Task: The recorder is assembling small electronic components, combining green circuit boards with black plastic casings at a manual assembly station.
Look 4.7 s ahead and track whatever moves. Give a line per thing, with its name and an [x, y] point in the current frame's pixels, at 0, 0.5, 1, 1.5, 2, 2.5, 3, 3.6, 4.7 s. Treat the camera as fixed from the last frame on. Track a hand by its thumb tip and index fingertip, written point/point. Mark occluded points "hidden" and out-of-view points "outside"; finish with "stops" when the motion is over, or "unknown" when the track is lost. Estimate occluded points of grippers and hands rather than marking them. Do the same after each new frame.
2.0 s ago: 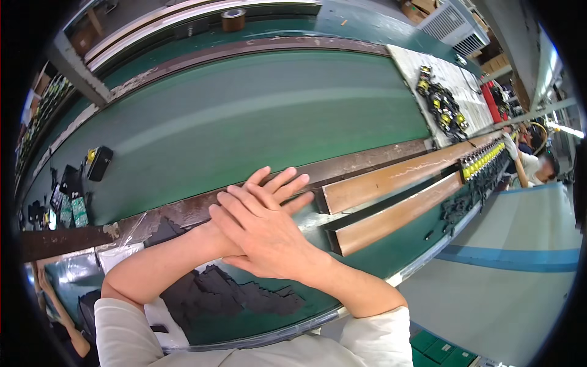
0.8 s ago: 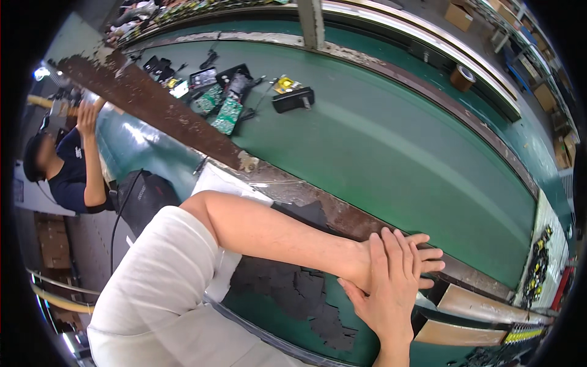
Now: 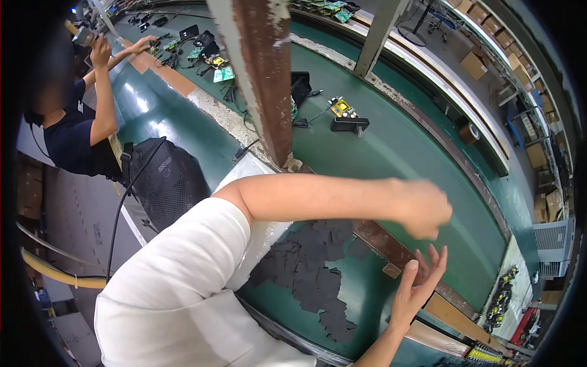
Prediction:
black adapter casing with wired circuit board: [347, 117] [343, 107] [351, 114] [499, 273] [452, 203] [453, 246] [453, 252] [450, 239] [449, 251]
dark grey insulating sheet: hidden hidden hidden [394, 253] [427, 248] [442, 247] hidden hidden hidden
left hand: [426, 232]/[422, 222] [406, 136]/[401, 122] [376, 148]/[378, 142] [485, 259]/[493, 253] [434, 194]/[436, 190] [434, 258]/[448, 243] [434, 249]/[442, 242] [441, 233]/[445, 229] [444, 237]/[451, 232]
right hand: [410, 261]/[442, 248] [345, 233]/[357, 213] [343, 249]/[348, 244] [386, 246]/[382, 247] [435, 250]/[433, 247] [446, 256]/[449, 250] [438, 256]/[445, 259] [435, 257]/[441, 254] [440, 254]/[439, 250]

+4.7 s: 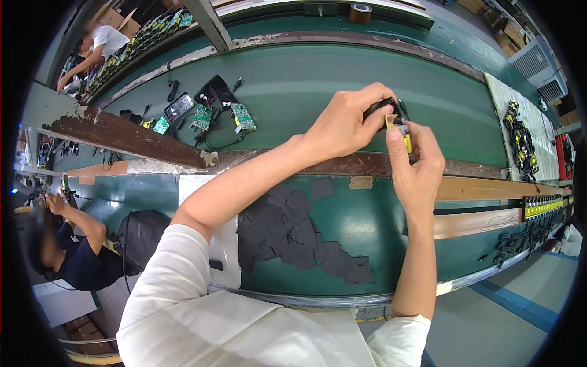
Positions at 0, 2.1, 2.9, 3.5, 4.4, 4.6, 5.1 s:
black adapter casing with wired circuit board: [395, 122] [396, 124] [501, 204] [456, 223] stops
black adapter casing with wired circuit board: [229, 103] [229, 103] [229, 103] [305, 125] [381, 114] [381, 149] [385, 135]
dark grey insulating sheet: [322, 188] [322, 188] [322, 188] [322, 188] [391, 144] [385, 152] hidden
left hand: [387, 113]/[392, 104] [397, 126]/[399, 117] [297, 69]/[288, 45] [320, 87]/[329, 74] [376, 125]/[383, 114] [386, 150]/[392, 138] [377, 115]/[379, 105]
right hand: [391, 132]/[395, 129] [391, 133]/[395, 117] [510, 210]/[530, 195] [383, 195]/[382, 176] [404, 137]/[398, 134] [405, 133]/[404, 128] [393, 135]/[383, 143]

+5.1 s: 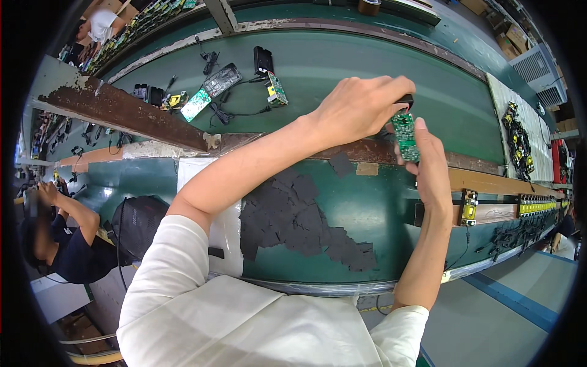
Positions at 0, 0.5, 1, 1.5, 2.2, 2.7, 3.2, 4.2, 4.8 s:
black adapter casing with wired circuit board: [405, 124] [418, 127] [407, 113] [527, 176] [461, 210] stops
black adapter casing with wired circuit board: [270, 76] [270, 76] [270, 76] [270, 76] [377, 33] [377, 78] [411, 146] [407, 114] [415, 116]
dark grey insulating sheet: [341, 164] [341, 164] [341, 164] [341, 164] [341, 164] [369, 144] hidden hidden hidden
left hand: [399, 104]/[401, 95] [409, 131]/[410, 112] [410, 114]/[408, 101] [338, 48]/[325, 26] [380, 37]/[374, 35] [368, 85]/[371, 78] [412, 143]/[412, 135] [412, 117]/[408, 104] [417, 115]/[416, 101]
right hand: [412, 125]/[401, 132] [413, 118]/[424, 114] [402, 123]/[404, 101] [517, 180]/[536, 169] [398, 177]/[407, 163] [375, 140]/[373, 136] [449, 123]/[445, 122] [402, 122]/[419, 108] [408, 124]/[411, 102]

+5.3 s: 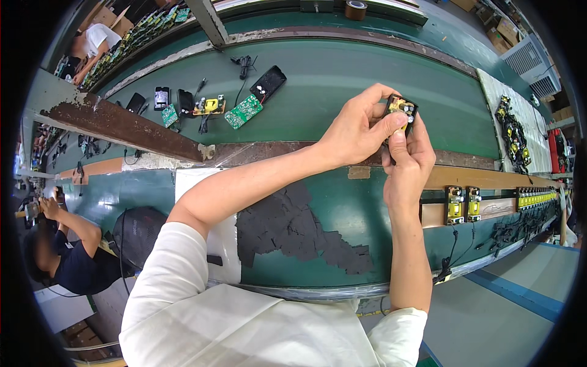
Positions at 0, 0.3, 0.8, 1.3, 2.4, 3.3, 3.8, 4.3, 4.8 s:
black adapter casing with wired circuit board: [400, 115] [397, 115] [393, 114] [445, 198] [440, 211] stops
black adapter casing with wired circuit board: [257, 96] [257, 96] [257, 96] [263, 104] [340, 82] [365, 112] [373, 105] [386, 114] [378, 105]
left hand: [402, 118]/[399, 104] [399, 116]/[398, 105] [397, 114]/[398, 108] [308, 69]/[299, 42] [338, 70]/[345, 72] [379, 114]/[379, 107] [378, 107]/[374, 97] [382, 103]/[384, 91] [388, 101]/[385, 90]
right hand: [395, 126]/[400, 105] [393, 125]/[397, 106] [393, 124]/[392, 107] [463, 196]/[483, 172] [308, 187]/[313, 183] [392, 117]/[395, 112] [395, 116]/[402, 114] [386, 117]/[390, 114] [378, 118]/[391, 97]

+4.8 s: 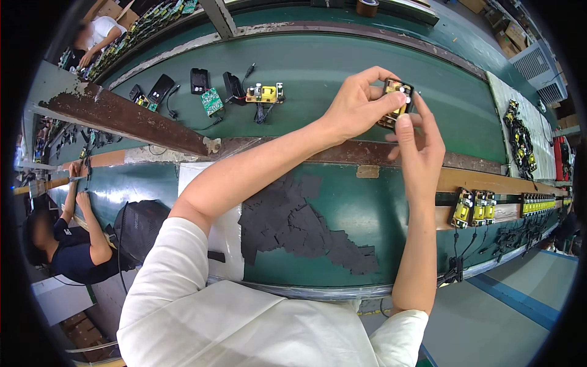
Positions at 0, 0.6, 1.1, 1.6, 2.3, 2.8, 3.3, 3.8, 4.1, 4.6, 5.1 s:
black adapter casing with wired circuit board: [396, 102] [476, 127] [450, 210] [466, 218] stops
black adapter casing with wired circuit board: [256, 92] [256, 92] [256, 92] [270, 107] [296, 111] [315, 101] [325, 77] [358, 86] [393, 102] [399, 132] [393, 119]
dark grey insulating sheet: hidden hidden hidden hidden [317, 174] [322, 167] [326, 163] [347, 144] [392, 118] hidden hidden
left hand: [404, 99]/[400, 88] [392, 95]/[385, 74] [262, 76]/[266, 62] [297, 89]/[298, 64] [288, 100]/[308, 89] [299, 85]/[318, 73] [300, 61]/[299, 50] [349, 70]/[344, 65] [376, 100]/[381, 92] [399, 126]/[399, 125] [384, 100]/[388, 86]
right hand: [394, 116]/[406, 96] [481, 131]/[481, 122] [444, 207]/[456, 197] [368, 188]/[376, 166] [322, 168]/[325, 163] [329, 157]/[334, 158] [334, 153]/[341, 154] [353, 140]/[358, 140] [397, 117]/[397, 120] [438, 114]/[427, 113] [414, 115]/[387, 117]

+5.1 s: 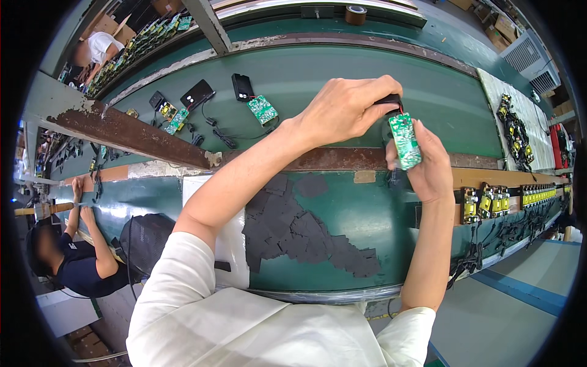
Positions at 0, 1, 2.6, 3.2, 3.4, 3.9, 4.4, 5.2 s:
black adapter casing with wired circuit board: [400, 126] [389, 106] [476, 207] stops
black adapter casing with wired circuit board: [252, 99] [252, 99] [328, 59] [357, 97] [346, 83] [395, 120] [410, 147] [406, 129]
dark grey insulating sheet: [312, 185] [312, 185] [312, 185] [303, 185] [305, 182] [391, 123] hidden hidden
left hand: [390, 109]/[394, 96] [397, 110]/[394, 96] [329, 46]/[320, 36] [337, 68]/[334, 73] [318, 70]/[321, 70] [377, 121]/[383, 110] [389, 133]/[393, 128] [391, 130]/[395, 120]
right hand: [417, 121]/[393, 124] [389, 122]/[403, 105] [427, 188]/[437, 175] [315, 192]/[325, 188] [307, 195]/[319, 184] [397, 116]/[399, 120] [425, 115]/[417, 118] [398, 122]/[407, 115]

